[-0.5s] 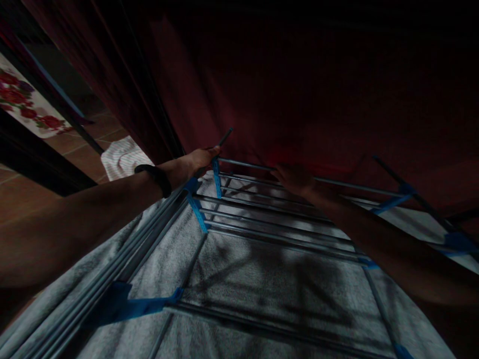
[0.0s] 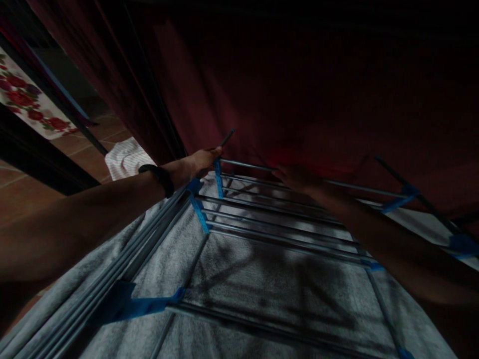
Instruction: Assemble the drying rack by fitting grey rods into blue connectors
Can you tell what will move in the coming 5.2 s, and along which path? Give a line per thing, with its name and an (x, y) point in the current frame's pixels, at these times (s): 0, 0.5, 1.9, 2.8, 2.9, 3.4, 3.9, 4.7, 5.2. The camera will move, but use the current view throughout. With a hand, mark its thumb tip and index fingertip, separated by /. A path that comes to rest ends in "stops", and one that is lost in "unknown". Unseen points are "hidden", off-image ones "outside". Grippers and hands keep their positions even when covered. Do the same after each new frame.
grey drying rack with blue connectors: (288, 244) (288, 244) hidden (301, 279) (299, 280) (297, 285) (302, 288) (301, 299) (301, 299)
right hand: (273, 172)/(274, 176) (267, 173)/(268, 166) (321, 236)/(310, 216) outside/(329, 335) outside/(328, 334) (335, 355)/(329, 339) outside/(329, 341) outside outside

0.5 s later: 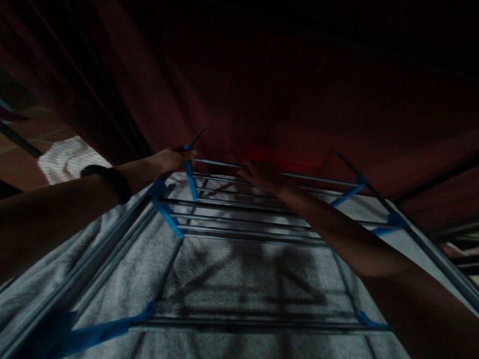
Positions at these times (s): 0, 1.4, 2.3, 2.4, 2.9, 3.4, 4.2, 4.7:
grey drying rack with blue connectors: (266, 239) hidden (277, 270) (275, 271) (273, 277) (277, 279) (276, 289) (276, 289)
right hand: (241, 171)/(243, 164) (287, 228)/(278, 210) (311, 339)/(303, 316) (308, 338)/(302, 316) (308, 333)/(303, 320) (311, 338)/(304, 322) outside outside

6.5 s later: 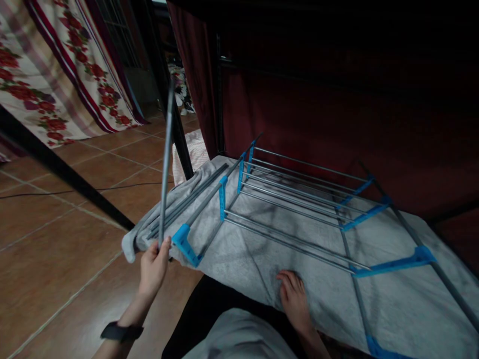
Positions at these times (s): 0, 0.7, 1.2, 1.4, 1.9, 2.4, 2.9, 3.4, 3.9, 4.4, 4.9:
grey metal rod: (167, 165) (272, 293) (285, 274) (284, 268) (286, 267) (268, 261) (265, 257) (268, 259) (274, 260) (289, 262) (296, 261)
left hand: (167, 245)/(165, 258) (226, 301)/(217, 305) (245, 263)/(244, 267) (240, 255)/(243, 258) (253, 260)/(262, 257) (254, 261)/(259, 257) (253, 262)/(255, 256) (260, 264)/(260, 259) (267, 265)/(268, 262) (244, 251)/(245, 249) (235, 239)/(229, 233)
right hand: (286, 287)/(276, 280) (297, 275)/(294, 272) (334, 292)/(331, 286) (337, 289)/(334, 287) (339, 288)/(335, 288) (338, 281)/(338, 282) (356, 282)/(354, 282) (338, 277)/(335, 278) (316, 273)/(316, 273) (327, 276)/(328, 284) (326, 276)/(328, 282)

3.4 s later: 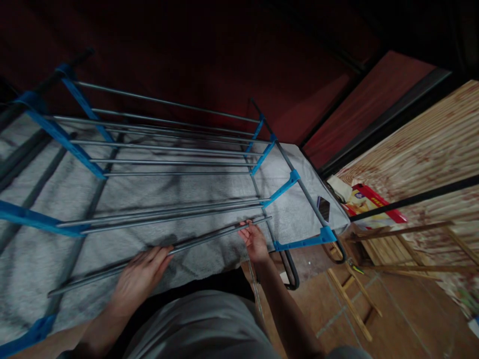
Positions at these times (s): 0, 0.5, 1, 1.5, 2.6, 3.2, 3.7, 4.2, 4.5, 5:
grey metal rod: (180, 247) (186, 245) (204, 237) (208, 234) (166, 239) (38, 167) (204, 236) (189, 246) (201, 241) (193, 242)
left hand: (170, 260)/(172, 252) (178, 256)/(181, 250) (137, 262)/(141, 256) (103, 262)/(92, 257) (179, 244)/(174, 224) (75, 223)/(61, 156) (208, 240)/(217, 232) (202, 249)/(209, 241) (177, 254)/(186, 248) (162, 256)/(166, 252)
right hand: (249, 223)/(249, 223) (231, 232)/(232, 230) (240, 228)/(243, 232) (239, 229)/(242, 232) (227, 229)/(229, 229) (216, 245)/(215, 245) (226, 239)/(226, 235) (234, 232)/(233, 231) (243, 228)/(244, 230) (244, 228)/(246, 230)

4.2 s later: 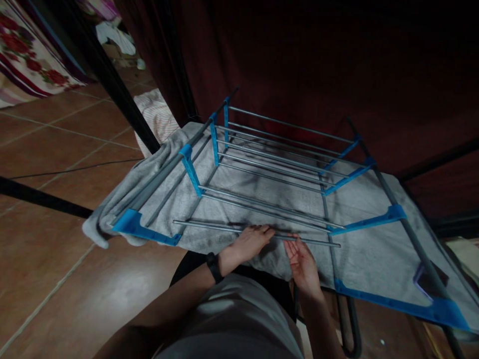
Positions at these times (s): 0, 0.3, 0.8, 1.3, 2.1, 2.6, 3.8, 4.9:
grey metal rod: (257, 232) (265, 234) (259, 231) (257, 232) (255, 230) (256, 230) (267, 232) (271, 236)
left hand: (266, 240)/(272, 236) (247, 235)/(253, 233) (237, 231)/(238, 229) (237, 232)/(237, 228) (227, 229)/(226, 226) (226, 229)/(227, 225) (220, 224)/(226, 218) (218, 225)/(226, 224)
right hand: (298, 239)/(296, 238) (306, 241)/(305, 243) (308, 241)/(308, 245) (310, 241)/(311, 246) (321, 241)/(324, 248) (322, 242)/(321, 245) (322, 246)/(321, 249) (321, 250)/(320, 247)

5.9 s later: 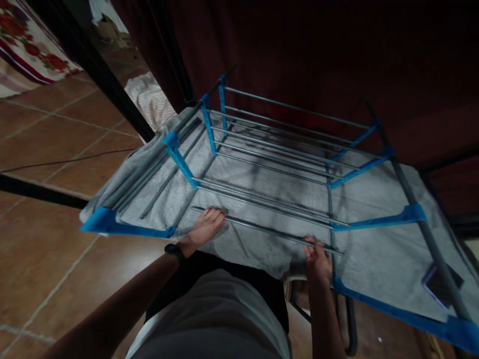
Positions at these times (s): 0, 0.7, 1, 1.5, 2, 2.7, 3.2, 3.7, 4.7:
grey metal rod: (266, 230) (264, 227) (260, 225) (244, 222) (249, 221) (251, 224) (253, 226) (258, 229) (267, 227)
left hand: (224, 221)/(227, 217) (223, 219)/(228, 213) (222, 218)/(226, 214) (232, 225)/(236, 218) (237, 226)/(241, 219) (238, 230)/(239, 223) (243, 232)/(244, 227) (234, 228)/(236, 224) (210, 212)/(198, 200)
right hand: (317, 242)/(319, 246) (315, 240)/(317, 241) (316, 240)/(316, 239) (309, 238)/(311, 241) (332, 243)/(332, 241) (339, 243)/(337, 245) (314, 239)/(312, 239) (311, 239)/(310, 242) (308, 241)/(308, 241)

